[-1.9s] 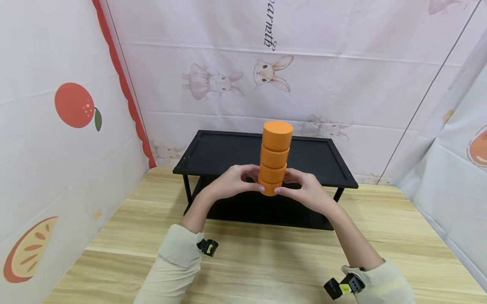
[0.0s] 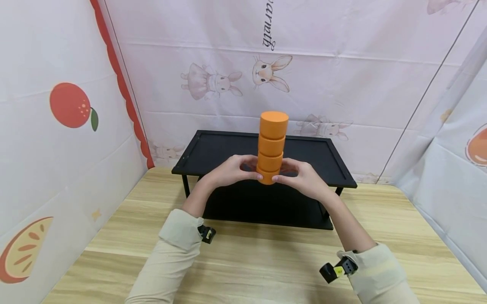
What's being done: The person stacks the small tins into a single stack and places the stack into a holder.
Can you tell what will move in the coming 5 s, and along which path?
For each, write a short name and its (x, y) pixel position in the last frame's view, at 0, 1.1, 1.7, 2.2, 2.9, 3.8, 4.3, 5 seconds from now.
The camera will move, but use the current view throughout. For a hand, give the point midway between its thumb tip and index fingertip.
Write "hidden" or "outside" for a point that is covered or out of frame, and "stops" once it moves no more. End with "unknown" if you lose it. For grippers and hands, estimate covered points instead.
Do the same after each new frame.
stack of four orange tins: (271, 147) (269, 144) (269, 143) (269, 141) (268, 139) stops
left hand: (260, 170) (258, 166) (258, 164) (258, 161) (258, 159) (257, 157) (258, 156) (259, 153)
right hand: (270, 170) (268, 166) (268, 165) (267, 162) (269, 159) (266, 158) (266, 156) (268, 154)

